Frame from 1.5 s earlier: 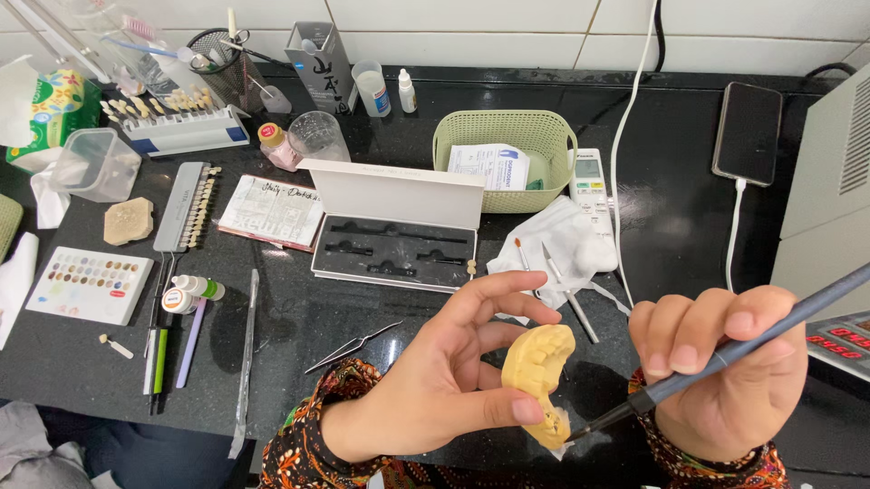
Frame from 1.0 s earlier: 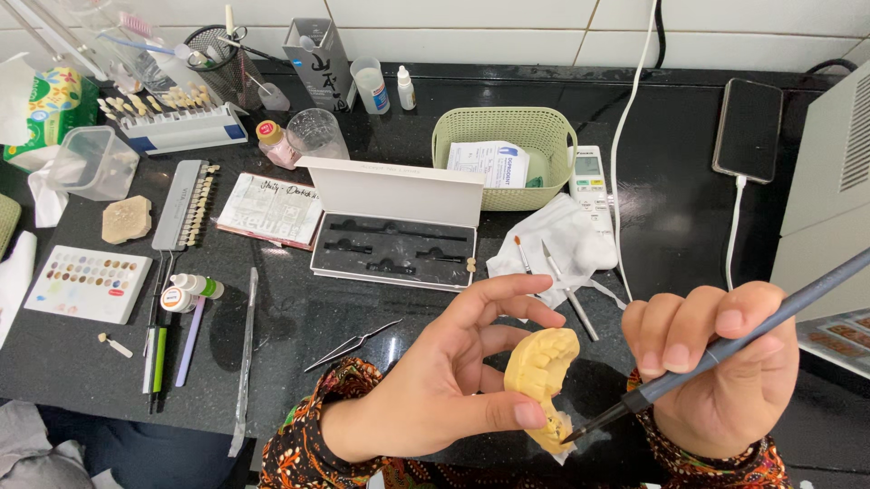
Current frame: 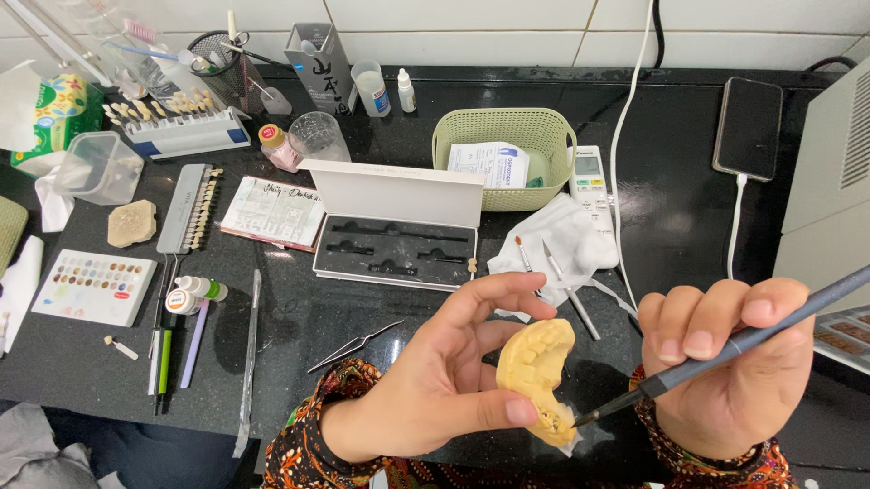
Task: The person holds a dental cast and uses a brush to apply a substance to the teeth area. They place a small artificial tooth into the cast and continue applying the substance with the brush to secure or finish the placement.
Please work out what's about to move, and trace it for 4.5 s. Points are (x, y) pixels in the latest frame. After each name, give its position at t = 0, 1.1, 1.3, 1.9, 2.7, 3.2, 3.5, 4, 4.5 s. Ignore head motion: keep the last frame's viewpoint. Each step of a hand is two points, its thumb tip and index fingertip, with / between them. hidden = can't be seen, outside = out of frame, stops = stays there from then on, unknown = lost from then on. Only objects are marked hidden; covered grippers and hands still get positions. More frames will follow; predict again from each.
yellow dental cast: (534, 376) (523, 358) (522, 359) (521, 358) (519, 355) (520, 358) (521, 360) (296, 301) (181, 300)
blue-grey handled brush: (727, 348) (724, 422) (725, 420) (715, 431) (673, 454) (687, 456) (692, 458) (524, 137) (298, 118)
left hand: (530, 411)/(538, 282) (496, 359)/(525, 276) (494, 358)/(526, 278) (495, 351)/(525, 276) (493, 350)/(523, 277) (494, 354)/(523, 279) (495, 355)/(525, 279) (195, 337)/(279, 212) (50, 355)/(167, 211)
right hand: (785, 331)/(742, 335) (856, 452)/(808, 415) (858, 450)/(811, 414) (826, 484)/(831, 429) (737, 481)/(752, 466) outside/(783, 465) outside/(794, 465) (523, 145)/(524, 132) (299, 144)/(312, 135)

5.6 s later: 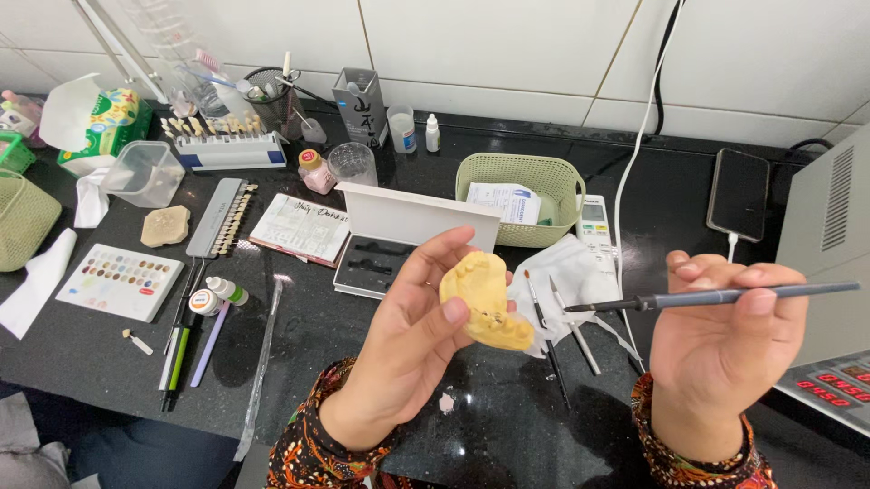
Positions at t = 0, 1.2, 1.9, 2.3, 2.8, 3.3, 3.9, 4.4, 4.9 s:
yellow dental cast: (483, 299) (505, 299) (516, 307) (519, 308) (512, 312) (513, 316) (521, 327) (529, 333) (516, 317)
blue-grey handled brush: (714, 296) (700, 390) (694, 382) (691, 386) (691, 392) (694, 400) (702, 402) (676, 431) (626, 436)
left hand: (462, 299)/(469, 235) (492, 302)/(491, 237) (508, 317)/(506, 242) (511, 319)/(509, 241) (499, 318)/(501, 245) (492, 315)/(506, 249) (502, 319)/(523, 256) (519, 342)/(526, 261) (522, 356)/(507, 249)
right hand: (758, 294)/(735, 295) (730, 366)/(741, 358) (735, 384)/(742, 374) (737, 391)/(739, 381) (744, 400)/(744, 385) (752, 412)/(749, 395) (761, 425)/(754, 406) (759, 437)/(763, 427) (759, 460)/(757, 449)

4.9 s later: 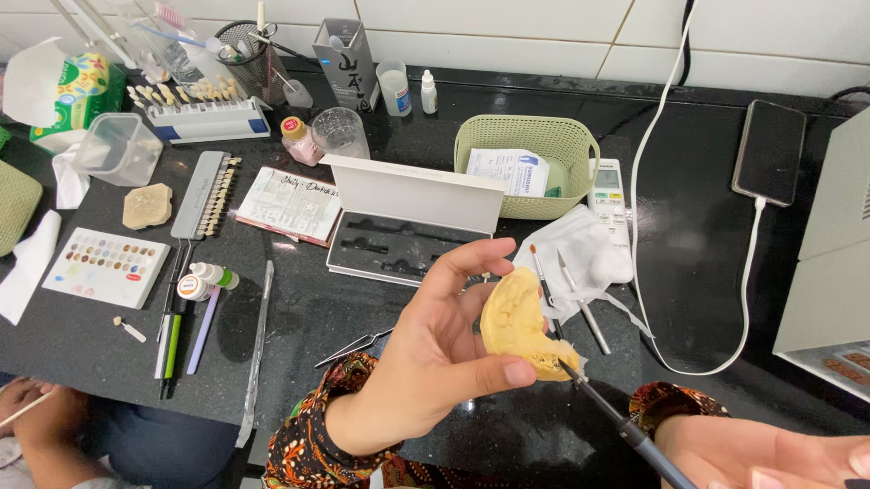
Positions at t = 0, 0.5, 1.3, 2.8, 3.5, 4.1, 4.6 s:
yellow dental cast: (518, 326) (520, 322) (523, 337) (140, 318) (475, 318) (510, 326) (519, 324)
blue-grey handled brush: (642, 446) (629, 448) (651, 463) (423, 69) (661, 259) (753, 316) (753, 362)
left hand: (525, 373)/(507, 246) (527, 374)/(506, 242) (523, 389)/(509, 247) outside/(118, 220) (454, 322)/(464, 240) (498, 327)/(501, 237) (510, 333)/(507, 236)
right hand: (796, 478)/(793, 464) (763, 464)/(758, 460) (800, 408)/(794, 422) (416, 51)/(425, 56) (655, 256)/(668, 256) (819, 328)/(807, 322) (808, 363)/(784, 351)

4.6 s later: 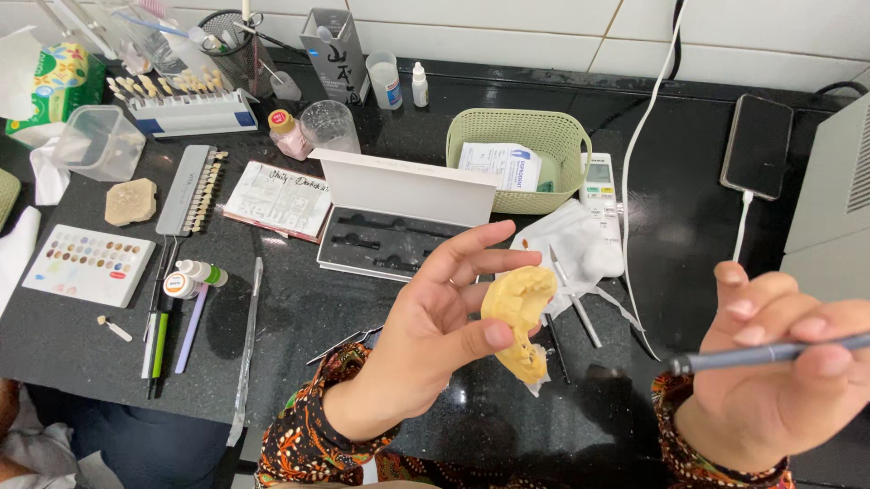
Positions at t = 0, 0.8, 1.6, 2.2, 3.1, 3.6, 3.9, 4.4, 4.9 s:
yellow dental cast: (517, 319) (539, 338) (542, 350) stops
blue-grey handled brush: (748, 356) (710, 380) (716, 379) (714, 422) (715, 435) (712, 448) (704, 442) (707, 452) (693, 452)
left hand: (508, 329)/(504, 230) (539, 359)/(535, 243) (538, 363)/(542, 253) (537, 338)/(555, 266) (540, 338)/(555, 271) (539, 343)/(556, 270) (538, 341)/(558, 270) (542, 350)/(557, 271) (543, 351)/(559, 271)
right hand: (803, 357)/(778, 344) (783, 387)/(757, 369) (811, 408)/(774, 378) (835, 466)/(802, 418) (802, 386)/(789, 385) (831, 360)/(821, 415) (825, 357)/(813, 409) (805, 413)/(783, 404) (799, 433)/(772, 424)

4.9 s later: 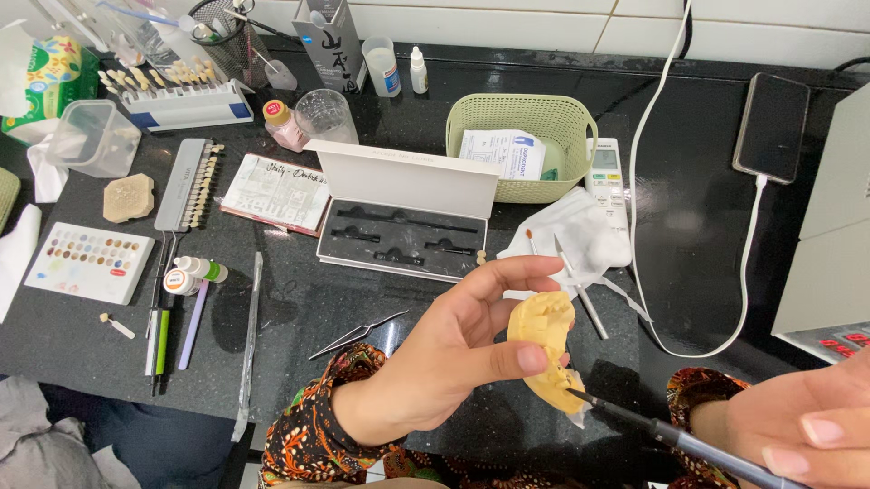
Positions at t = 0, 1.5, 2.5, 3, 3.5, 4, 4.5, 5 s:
yellow dental cast: (542, 348) (384, 353) (468, 402) (529, 411) (523, 405) (521, 405) (502, 395) (517, 423)
blue-grey handled brush: (700, 450) (591, 322) (582, 364) stops
small artificial tooth: (481, 255) (481, 255) (481, 255) (483, 263) (484, 264) (514, 283) (555, 307) (601, 386)
left hand: (541, 356)/(558, 269) (377, 367)/(351, 314) (458, 415)/(441, 361) (552, 441)/(502, 363) (537, 431)/(495, 360) (535, 430)/(494, 361) (512, 416)/(470, 351) (522, 440)/(497, 355)
right hand: (812, 430)/(783, 421) (594, 314)/(580, 300) (504, 281)/(477, 267) (493, 274)/(479, 268) (494, 273)/(482, 271) (490, 273)/(483, 271) (565, 337)/(553, 323) (617, 430)/(606, 413)

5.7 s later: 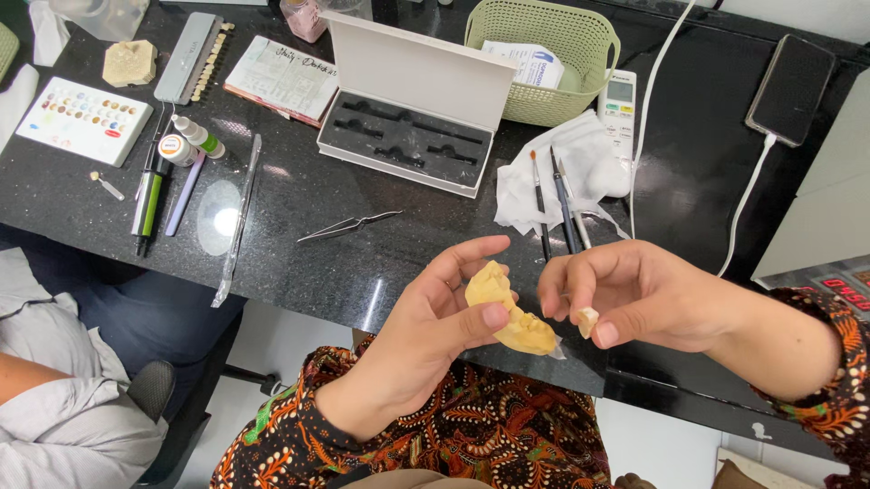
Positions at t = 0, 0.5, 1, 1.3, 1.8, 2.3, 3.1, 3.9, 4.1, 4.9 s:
yellow dental cast: (506, 310) (514, 315) (522, 324) (523, 324) (524, 325) (524, 327) stops
small artificial tooth: (587, 319) (577, 333) (564, 344) (561, 346) (563, 349) (560, 351) (556, 355) stops
left hand: (502, 311)/(504, 243) (513, 317)/(513, 249) (521, 320)/(524, 253) (521, 322)/(524, 254) (521, 324)/(527, 256) (523, 326)/(529, 258) (520, 331)/(527, 260) (521, 337)/(530, 261) (519, 339)/(527, 263) (518, 347)/(527, 267)
right hand: (603, 337)/(595, 322) (591, 353)/(583, 338) (585, 363)/(573, 352) (582, 365)/(571, 354) (581, 371)/(571, 359) (578, 376)/(568, 365) (576, 368)/(565, 366) (571, 373)/(571, 366) (573, 374)/(576, 363) (573, 377)/(573, 373)

